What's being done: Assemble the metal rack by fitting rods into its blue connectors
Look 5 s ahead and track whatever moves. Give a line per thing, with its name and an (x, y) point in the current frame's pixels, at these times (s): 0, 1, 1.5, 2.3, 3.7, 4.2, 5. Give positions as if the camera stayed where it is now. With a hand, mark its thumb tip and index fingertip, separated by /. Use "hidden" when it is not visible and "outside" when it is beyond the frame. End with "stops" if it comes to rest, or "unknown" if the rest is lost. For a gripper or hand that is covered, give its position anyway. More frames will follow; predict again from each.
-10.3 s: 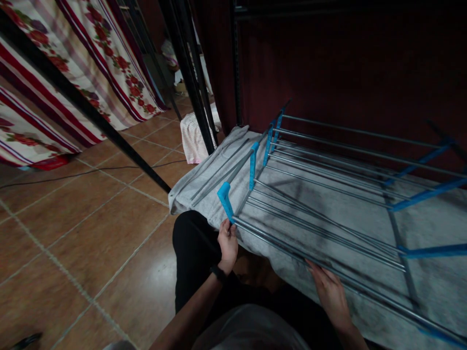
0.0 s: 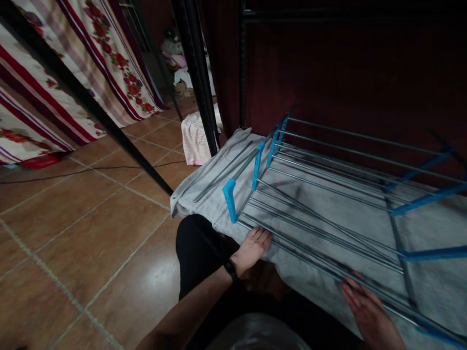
metal rack with blue connectors: (327, 199) (329, 200) (331, 201) (332, 202) (309, 194) (325, 200) (329, 203)
silver metal rod: (321, 266) (319, 265) (321, 268) (324, 269) (302, 253) (320, 265) (315, 263)
left hand: (263, 243)/(271, 239) (234, 225)/(235, 219) (234, 225)/(237, 218) (240, 226)/(239, 220) unknown
right hand: (360, 298)/(349, 275) (323, 276)/(327, 259) (325, 277)/(325, 270) (327, 277)/(327, 270) (432, 335)/(434, 318) (432, 338)/(431, 328) (318, 265)/(309, 254)

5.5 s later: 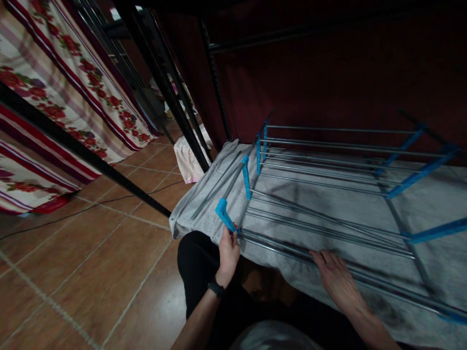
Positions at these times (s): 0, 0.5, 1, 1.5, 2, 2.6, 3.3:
right hand: (329, 269)/(311, 256) (317, 263)/(314, 254) (321, 263)/(314, 254) (294, 253)/(285, 244) (295, 252)/(286, 244) (298, 257)/(289, 248) (297, 259)/(288, 248)

